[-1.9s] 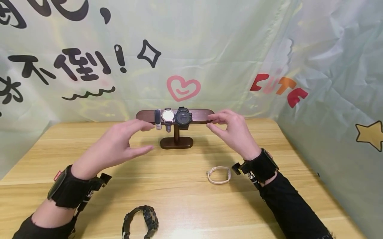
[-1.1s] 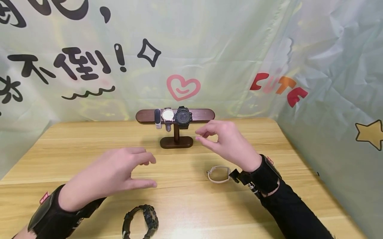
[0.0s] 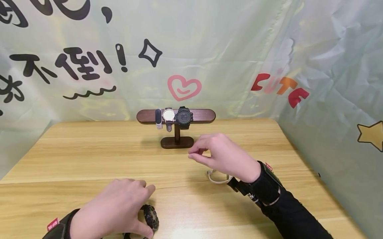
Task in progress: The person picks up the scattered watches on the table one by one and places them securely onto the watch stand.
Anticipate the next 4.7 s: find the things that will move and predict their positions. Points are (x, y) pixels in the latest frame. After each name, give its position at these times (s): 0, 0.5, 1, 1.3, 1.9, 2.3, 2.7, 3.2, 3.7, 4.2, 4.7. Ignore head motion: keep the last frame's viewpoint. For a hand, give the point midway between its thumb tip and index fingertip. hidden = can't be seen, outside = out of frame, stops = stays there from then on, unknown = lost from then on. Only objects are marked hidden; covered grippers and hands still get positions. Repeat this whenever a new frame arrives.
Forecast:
black digital sports watch: (149, 218) (149, 217) (150, 214) (149, 211) (151, 189) (154, 178) (158, 170) (163, 163) (165, 161) stops
left hand: (152, 223) (149, 223) (148, 222) (147, 218) (150, 193) (153, 181) (158, 174) (166, 164) stops
right hand: (192, 159) (189, 164) (189, 165) (188, 166) (187, 167) (187, 169) (186, 168) (182, 161) (179, 158) (175, 161) (172, 163)

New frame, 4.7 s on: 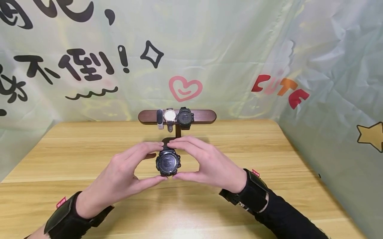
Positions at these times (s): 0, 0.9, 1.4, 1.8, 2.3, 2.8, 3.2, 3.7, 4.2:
black digital sports watch: (168, 163) (169, 161) (170, 160) (172, 156) (178, 148) (187, 140) (193, 134) (202, 127) (210, 121)
left hand: (167, 163) (168, 164) (168, 163) (164, 154) (153, 131) (147, 122) stops
right hand: (173, 162) (173, 161) (174, 161) (176, 157) (182, 150) (190, 142) (197, 136) (206, 129) (214, 123)

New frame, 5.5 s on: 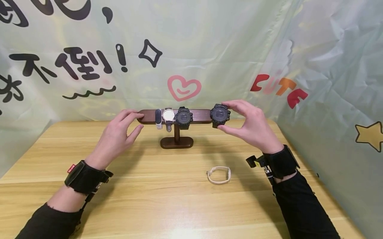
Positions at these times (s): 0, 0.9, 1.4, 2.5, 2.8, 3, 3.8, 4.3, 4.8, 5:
black digital sports watch: (220, 115) (220, 117) (215, 118) (207, 118) (204, 118) stops
right hand: (224, 117) (223, 118) (219, 119) (210, 119) (207, 119) stops

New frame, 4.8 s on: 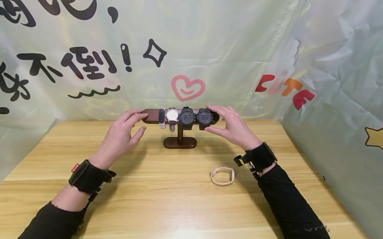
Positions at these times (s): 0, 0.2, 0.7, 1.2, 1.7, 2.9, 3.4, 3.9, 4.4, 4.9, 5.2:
left hand: (148, 122) (148, 122) (148, 122) (148, 122) (146, 124) (159, 136) (164, 142) (167, 146) (169, 149) (173, 152) (174, 154)
right hand: (209, 118) (210, 119) (210, 119) (211, 118) (221, 123) (231, 171) (231, 178) (231, 182) (229, 182) (227, 179) (225, 178)

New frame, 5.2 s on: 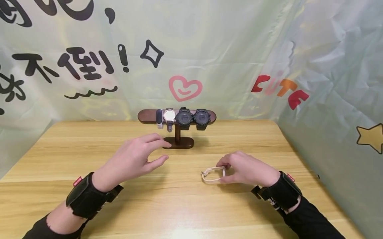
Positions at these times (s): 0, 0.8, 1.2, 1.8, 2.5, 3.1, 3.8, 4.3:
white-dial watch with cream strap: (214, 175) (198, 166) (186, 161) (182, 157) (180, 153) (180, 151) stops
left hand: (172, 153) (179, 162) (181, 165) (179, 164) (177, 160) (177, 159) (180, 153) (181, 155)
right hand: (222, 177) (206, 168) (194, 163) (189, 158) (186, 155) (188, 152) (184, 150) (182, 150)

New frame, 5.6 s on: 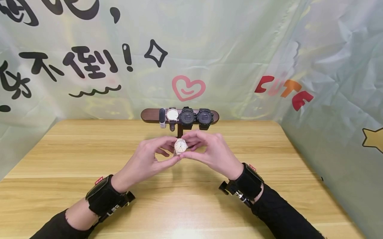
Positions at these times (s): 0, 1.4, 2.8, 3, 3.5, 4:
white-dial watch with cream strap: (181, 147) (179, 147) (168, 137) (162, 132) (149, 121) (135, 114)
left hand: (183, 152) (183, 150) (172, 139) (166, 134) (151, 122) (138, 115)
right hand: (184, 149) (186, 148) (191, 145) (195, 141) (210, 126) (220, 119)

